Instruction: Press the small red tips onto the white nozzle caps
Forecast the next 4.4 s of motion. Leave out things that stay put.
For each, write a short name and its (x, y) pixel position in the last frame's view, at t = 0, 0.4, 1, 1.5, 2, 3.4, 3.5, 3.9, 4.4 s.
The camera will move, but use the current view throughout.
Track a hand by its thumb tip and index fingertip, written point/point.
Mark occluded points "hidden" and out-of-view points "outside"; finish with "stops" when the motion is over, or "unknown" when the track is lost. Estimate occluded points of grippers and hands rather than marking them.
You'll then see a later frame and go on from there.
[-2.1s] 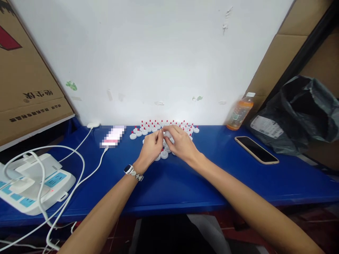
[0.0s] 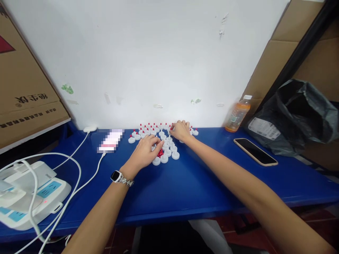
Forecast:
white nozzle cap: (172, 131) (170, 132) (167, 138) (163, 137) (178, 133) hidden hidden hidden hidden
white nozzle cap: hidden hidden hidden hidden hidden (154, 133) (154, 133) (155, 129) (168, 138)
left hand: (164, 143)/(160, 149) (163, 141)/(161, 144) (163, 138)/(163, 144) (161, 132)/(155, 144) (150, 131)/(147, 143) (155, 142)/(152, 147) (156, 142)/(153, 147) (154, 140)/(152, 145) (163, 139)/(163, 143)
right hand: (170, 131)/(172, 130) (171, 131)/(168, 130) (166, 142)/(162, 135) (166, 138)/(159, 136) (176, 133)/(174, 131) (154, 129)/(155, 130) (153, 130)/(156, 129) (155, 126)/(154, 127) (170, 133)/(171, 135)

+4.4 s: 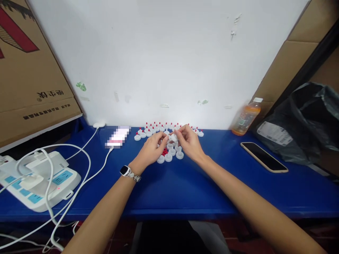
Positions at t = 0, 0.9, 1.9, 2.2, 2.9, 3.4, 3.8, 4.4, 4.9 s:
white nozzle cap: hidden hidden hidden (160, 130) (153, 130) (169, 140) (168, 134) (175, 136) hidden
left hand: (168, 138)/(168, 142) (167, 137)/(161, 145) (164, 144)/(164, 144) (156, 142)/(154, 146) (151, 142)/(150, 147) (165, 139)/(162, 144) (164, 132)/(164, 141) (166, 145)/(164, 150) (148, 138)/(148, 143)
right hand: (175, 131)/(176, 134) (168, 143)/(166, 139) (174, 136)/(173, 136) (162, 129)/(162, 129) (153, 128)/(153, 128) (167, 143)/(165, 140) (167, 137)/(162, 134) (173, 136)/(174, 135) (157, 128)/(156, 128)

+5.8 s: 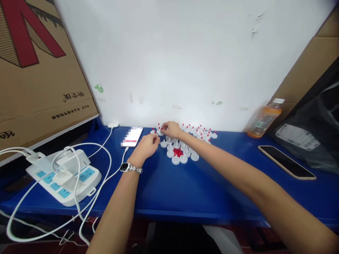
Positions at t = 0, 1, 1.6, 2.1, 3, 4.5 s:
white nozzle cap: (161, 133) (195, 135) (172, 143) hidden hidden hidden
white nozzle cap: hidden hidden hidden hidden (176, 137) (197, 144)
left hand: (159, 138)/(160, 144) (176, 132)/(174, 144) (160, 131)/(163, 134) (149, 136)/(150, 137) (174, 137)/(170, 142) (179, 140)/(176, 146)
right hand: (162, 131)/(162, 131) (192, 137)/(189, 133) (171, 142)/(169, 143) (164, 138)/(163, 139) (175, 141)/(172, 138) (198, 143)/(196, 143)

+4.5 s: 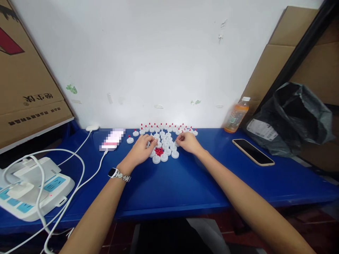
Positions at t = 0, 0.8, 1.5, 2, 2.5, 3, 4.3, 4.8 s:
white nozzle cap: hidden (182, 133) (177, 135) (171, 136) (170, 136) (179, 135) hidden hidden
left hand: (158, 140)/(156, 147) (150, 138)/(150, 141) (175, 134)/(172, 138) (166, 132)/(166, 141) (166, 129)/(163, 142) (153, 126)/(154, 139) (180, 140)/(177, 145) (180, 140)/(176, 143)
right hand: (178, 142)/(177, 142) (181, 133)/(181, 133) (175, 136)/(173, 134) (170, 137)/(167, 135) (172, 137)/(167, 137) (177, 137)/(175, 133) (189, 141)/(188, 140) (180, 140)/(177, 136)

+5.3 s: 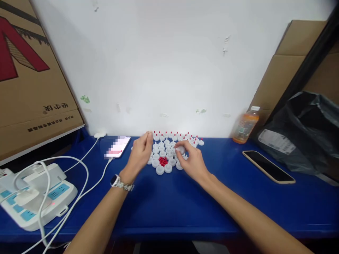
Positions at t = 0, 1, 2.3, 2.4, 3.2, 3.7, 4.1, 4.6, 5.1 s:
white nozzle cap: hidden hidden (174, 137) (173, 135) (172, 146) (181, 144) hidden hidden hidden
white nozzle cap: (135, 148) (135, 148) (135, 148) (135, 148) (135, 148) (135, 148) (135, 149) (135, 149) (148, 144)
left hand: (153, 136)/(153, 146) (167, 156)/(166, 162) (173, 147)/(173, 150) (173, 145)/(172, 149) (169, 144)/(168, 152) (165, 155)/(166, 158) (140, 147)/(144, 150) (126, 149)/(127, 149) (145, 141)/(144, 146)
right hand: (177, 152)/(174, 147) (182, 145)/(179, 146) (174, 135)/(174, 135) (175, 133)/(174, 133) (171, 149)/(167, 146) (177, 144)/(177, 143) (152, 143)/(149, 145) (135, 148)/(138, 146) (147, 145)/(145, 144)

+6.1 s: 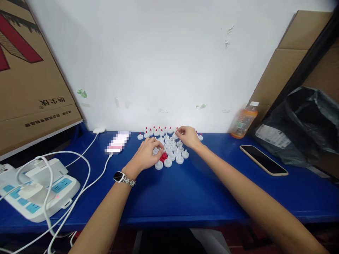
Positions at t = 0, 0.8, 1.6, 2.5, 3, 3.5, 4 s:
white nozzle cap: hidden hidden (171, 130) (172, 144) (180, 145) (179, 159) (181, 156)
left hand: (163, 150)/(164, 151) (167, 152)/(166, 154) (167, 143)/(165, 146) (169, 142)/(166, 145) (163, 144)/(161, 149) (167, 150)/(165, 151) (177, 158)/(176, 147)
right hand: (177, 134)/(176, 134) (179, 137)/(179, 139) (172, 129)/(171, 129) (170, 146)/(167, 143) (179, 146)/(176, 145) (177, 164)/(174, 161) (179, 160)/(177, 153)

